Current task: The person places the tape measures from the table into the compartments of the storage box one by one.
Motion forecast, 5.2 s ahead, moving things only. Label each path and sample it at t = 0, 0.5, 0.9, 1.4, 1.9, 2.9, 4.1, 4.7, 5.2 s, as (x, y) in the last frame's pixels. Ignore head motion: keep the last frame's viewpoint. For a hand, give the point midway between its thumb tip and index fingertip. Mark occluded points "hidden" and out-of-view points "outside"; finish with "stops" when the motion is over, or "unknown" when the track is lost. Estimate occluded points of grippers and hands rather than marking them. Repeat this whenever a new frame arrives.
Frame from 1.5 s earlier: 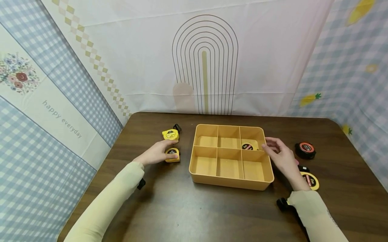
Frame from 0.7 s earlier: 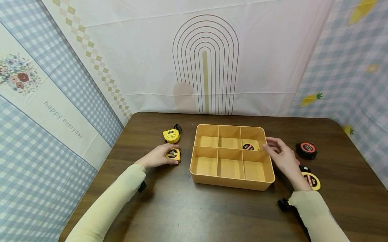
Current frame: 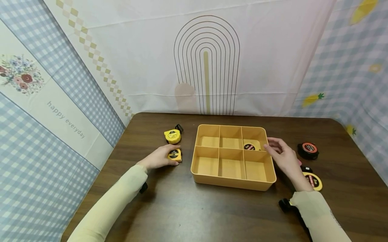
yellow tape measure with black label: (175, 155) (174, 155) (174, 155) (174, 155) (173, 155) (171, 153) (170, 149) (173, 147) (175, 141)

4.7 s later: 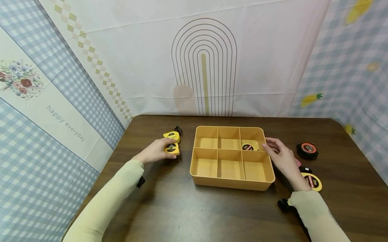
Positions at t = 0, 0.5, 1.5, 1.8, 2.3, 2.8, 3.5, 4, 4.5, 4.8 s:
yellow tape measure with black label: (172, 149) (174, 143) (188, 131) (192, 128) (195, 126) (198, 124) (201, 125) (205, 124) (209, 121) (213, 119)
left hand: (178, 148) (180, 143) (194, 132) (198, 129) (202, 127) (204, 125) (208, 126) (212, 126) (217, 123) (220, 121)

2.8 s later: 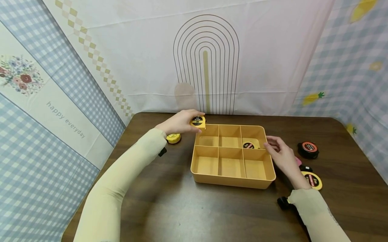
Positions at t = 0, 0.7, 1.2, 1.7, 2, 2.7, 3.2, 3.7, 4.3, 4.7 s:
yellow tape measure with black label: (198, 122) (201, 123) (205, 122) (210, 119) (214, 117) (221, 115) (224, 118) (227, 119) (230, 124) (229, 129)
left hand: (205, 123) (208, 124) (213, 124) (217, 121) (221, 119) (228, 118) (231, 119) (234, 121) (237, 126) (236, 130)

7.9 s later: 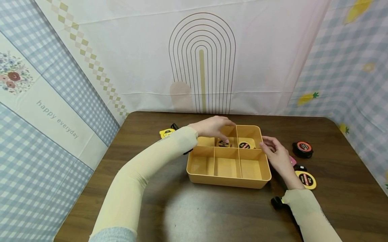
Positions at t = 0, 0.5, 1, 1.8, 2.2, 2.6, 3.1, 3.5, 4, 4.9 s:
left hand: (234, 134) (234, 134) (233, 134) (222, 129) (217, 128) (213, 121) (203, 121) (196, 120) (186, 121) (178, 123)

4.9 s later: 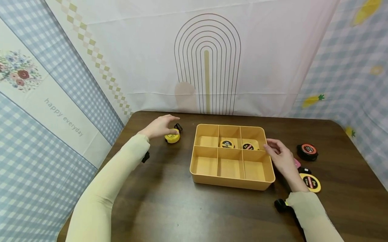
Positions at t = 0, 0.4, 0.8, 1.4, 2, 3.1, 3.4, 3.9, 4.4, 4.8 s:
left hand: (181, 125) (178, 129) (178, 133) (179, 135) (179, 136) (177, 137) (176, 137) (174, 138) stops

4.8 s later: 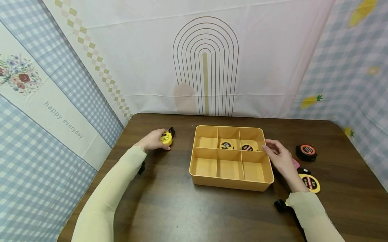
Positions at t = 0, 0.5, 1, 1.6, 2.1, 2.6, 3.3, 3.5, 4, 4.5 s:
bright yellow tape measure with black strap: (166, 138) (165, 134) (164, 130) (166, 126) (168, 124) (172, 122) (177, 122) (179, 122) (184, 121) (187, 122)
left hand: (171, 140) (169, 136) (168, 131) (170, 127) (173, 125) (177, 123) (182, 123) (184, 123) (190, 123) (193, 125)

